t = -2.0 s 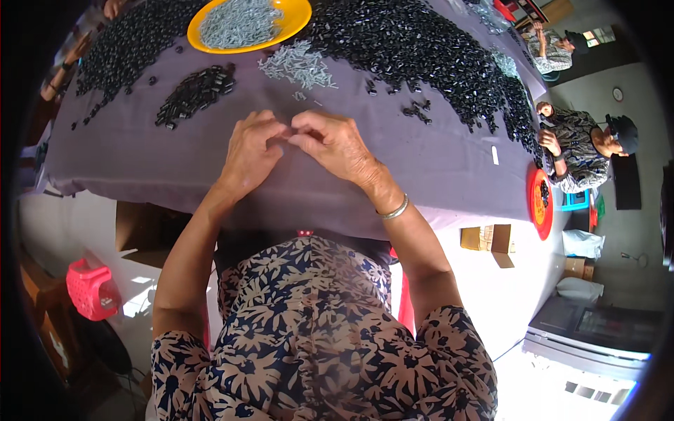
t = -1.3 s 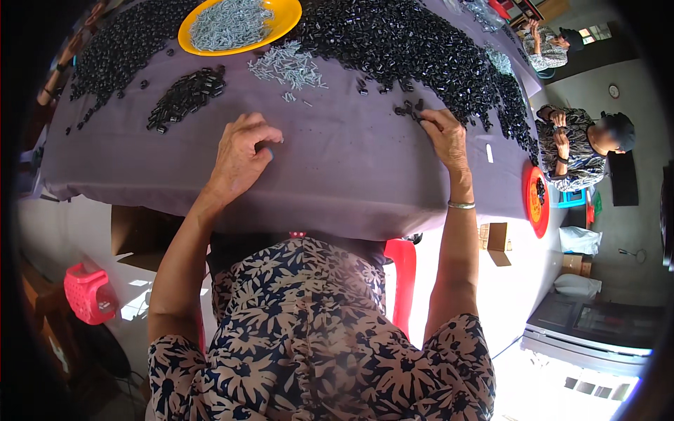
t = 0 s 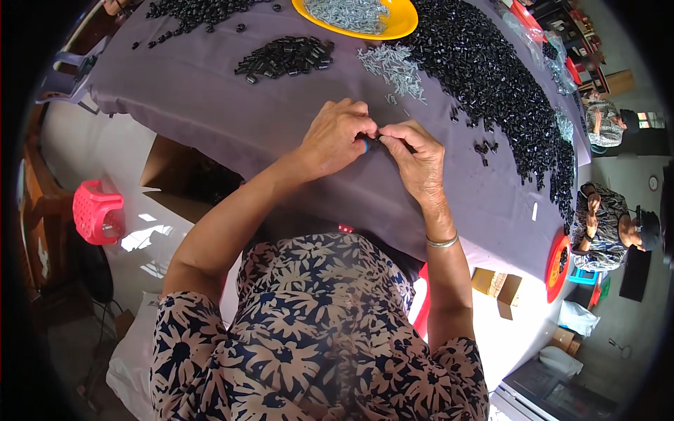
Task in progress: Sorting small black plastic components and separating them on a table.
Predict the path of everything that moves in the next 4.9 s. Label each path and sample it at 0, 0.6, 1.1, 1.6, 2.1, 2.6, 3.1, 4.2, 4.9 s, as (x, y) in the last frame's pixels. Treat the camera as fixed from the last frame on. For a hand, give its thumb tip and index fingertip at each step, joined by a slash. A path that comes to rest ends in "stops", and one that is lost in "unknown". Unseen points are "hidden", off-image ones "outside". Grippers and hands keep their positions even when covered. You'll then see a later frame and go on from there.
black plastic buckle shell: hidden hidden hidden hidden hidden hidden hidden (385, 141) (372, 150)
left hand: (354, 139)/(369, 136) (352, 138)/(363, 134) (337, 137)/(363, 117) (342, 125)/(353, 119) (347, 129)/(364, 126) (353, 137)/(374, 121) (301, 80)/(322, 65) (369, 141)/(393, 110) (355, 148)/(378, 139)
right hand: (386, 136)/(385, 130) (383, 137)/(380, 132) (376, 145)/(375, 139) (371, 144)/(370, 132) (368, 143)/(370, 132) (370, 145)/(370, 130) (459, 157)/(460, 153) (395, 143)/(397, 135) (417, 121)/(418, 115)

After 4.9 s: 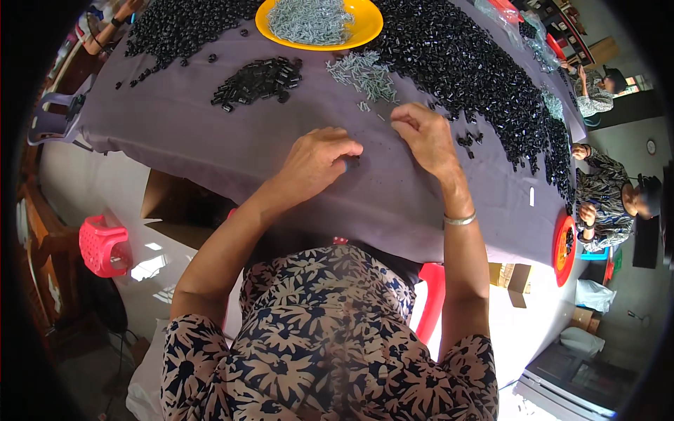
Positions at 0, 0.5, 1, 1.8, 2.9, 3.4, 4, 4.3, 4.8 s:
black plastic buckle shell: (352, 160) (355, 157) (360, 157) (338, 154) hidden hidden hidden hidden hidden
small grey pin: (385, 120) (379, 125) (363, 154) hidden hidden hidden hidden hidden hidden
left hand: (336, 160)/(356, 149) (339, 156)/(357, 151) (341, 156)/(355, 151) (332, 158)/(343, 152) (381, 163)/(404, 147) (378, 164)/(399, 148) (374, 166)/(389, 155) (381, 167)/(396, 160) (382, 159)/(404, 147)
right hand: (394, 124)/(394, 118) (380, 127)/(381, 125) (371, 149)/(371, 148) (361, 157)/(361, 155) (449, 131)/(449, 135) (476, 125)/(471, 125) (405, 153)/(398, 155) (461, 132)/(463, 133) (442, 132)/(446, 130)

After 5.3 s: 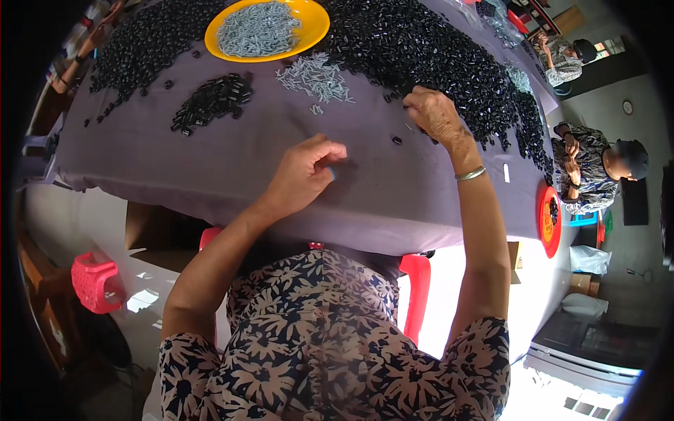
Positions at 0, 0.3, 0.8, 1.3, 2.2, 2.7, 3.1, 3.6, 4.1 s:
black plastic buckle shell: hidden hidden (337, 159) (321, 170) (317, 159) (319, 159) stops
left hand: (324, 170)/(342, 156) (320, 167)/(338, 152) (337, 161)/(337, 127) (328, 166)/(331, 154) (307, 160)/(322, 154) (309, 162)/(321, 155) (310, 161)/(321, 154) stops
right hand: (411, 108)/(407, 103) (401, 108)/(403, 105) (352, 156)/(350, 149) (344, 174)/(329, 160) (409, 127)/(411, 130) (335, 148)/(330, 149) stops

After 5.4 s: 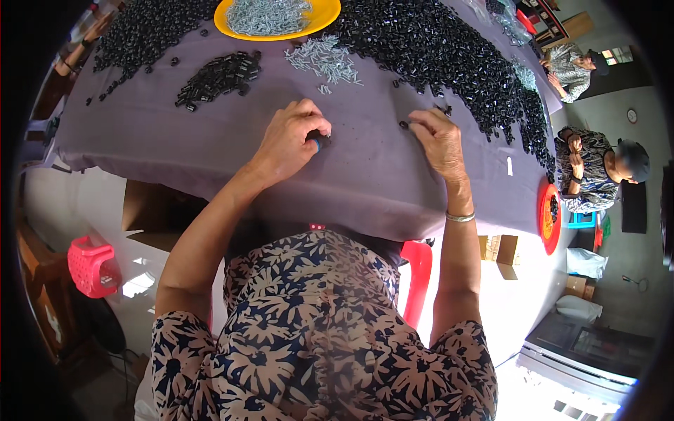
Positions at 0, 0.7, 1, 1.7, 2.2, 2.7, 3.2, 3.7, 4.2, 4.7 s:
small black plastic clip: hidden (392, 133) (375, 135) (354, 135) (339, 135) (334, 133) hidden hidden hidden hidden
left hand: (304, 140)/(323, 133) (306, 143)/(325, 135) (311, 142)/(327, 134) (313, 146)/(328, 139) (317, 144)/(328, 138) (318, 142)/(327, 137) (314, 146)/(324, 141) (317, 141)/(322, 134) (324, 145)/(319, 143) (319, 153)/(313, 154)
right hand: (413, 123)/(412, 118) (388, 138)/(391, 128) (371, 142)/(373, 131) (364, 132)/(357, 126) (347, 132)/(344, 127) (343, 131)/(338, 125) (340, 139)/(337, 134) (339, 141)/(335, 133) (339, 145)/(339, 135) (335, 147)/(333, 140)

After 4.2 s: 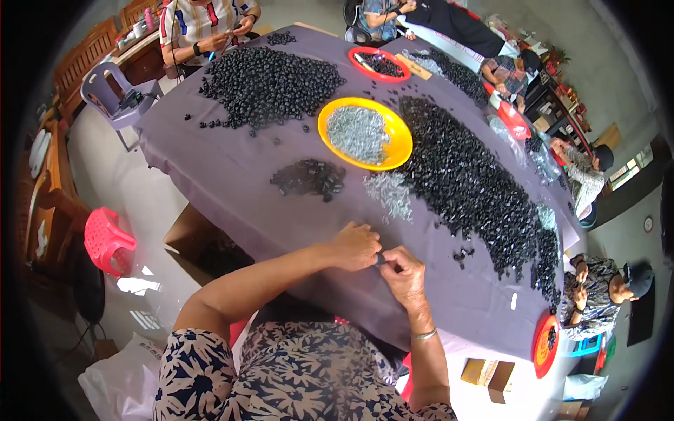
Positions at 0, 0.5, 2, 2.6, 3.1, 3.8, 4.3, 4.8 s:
left hand: (369, 259)/(365, 256) (363, 264)/(357, 262) (352, 275)/(351, 270) (347, 250)/(365, 240) (321, 197)/(336, 186) (361, 267)/(380, 258) (364, 265)/(382, 252) (361, 261)/(378, 256)
right hand: (382, 263)/(385, 256) (378, 264)/(378, 258) (366, 279)/(370, 271) (375, 261)/(380, 257) (450, 230)/(451, 225) (440, 241)/(441, 239) (384, 266)/(381, 262) (416, 222)/(420, 218)

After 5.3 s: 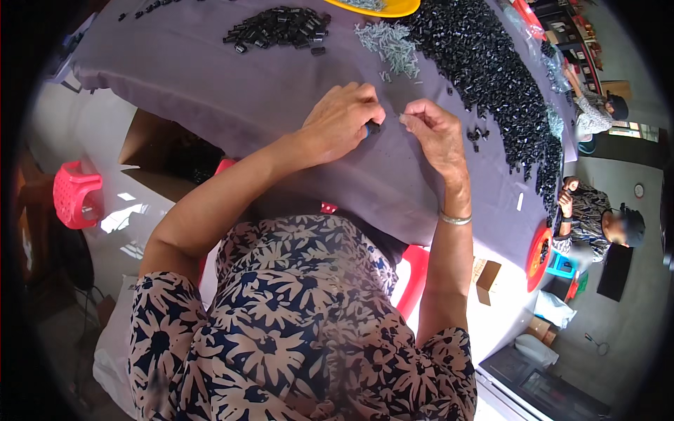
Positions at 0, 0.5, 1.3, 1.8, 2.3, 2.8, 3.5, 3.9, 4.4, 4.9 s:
small grey pin: (401, 116) (382, 127) hidden hidden hidden hidden hidden hidden hidden hidden
small black plastic clip: hidden hidden hidden hidden hidden hidden (417, 137) (409, 122) (418, 115) (382, 122)
left hand: (356, 123)/(377, 121) (358, 125)/(373, 123) (361, 123)/(368, 119) (353, 123)/(366, 118) (344, 121)/(361, 119) (341, 122)/(366, 118) (353, 123)/(370, 121) (350, 122)/(371, 119) (350, 125)/(369, 120) (355, 126)/(368, 121)
right hand: (406, 117)/(409, 114) (390, 127)/(387, 121) (382, 123)/(378, 118) (383, 124)/(382, 119) (396, 126)/(396, 121) (485, 147)/(486, 142) (418, 140)/(421, 131) (406, 127)/(403, 117) (417, 117)/(412, 107) (387, 125)/(384, 115)

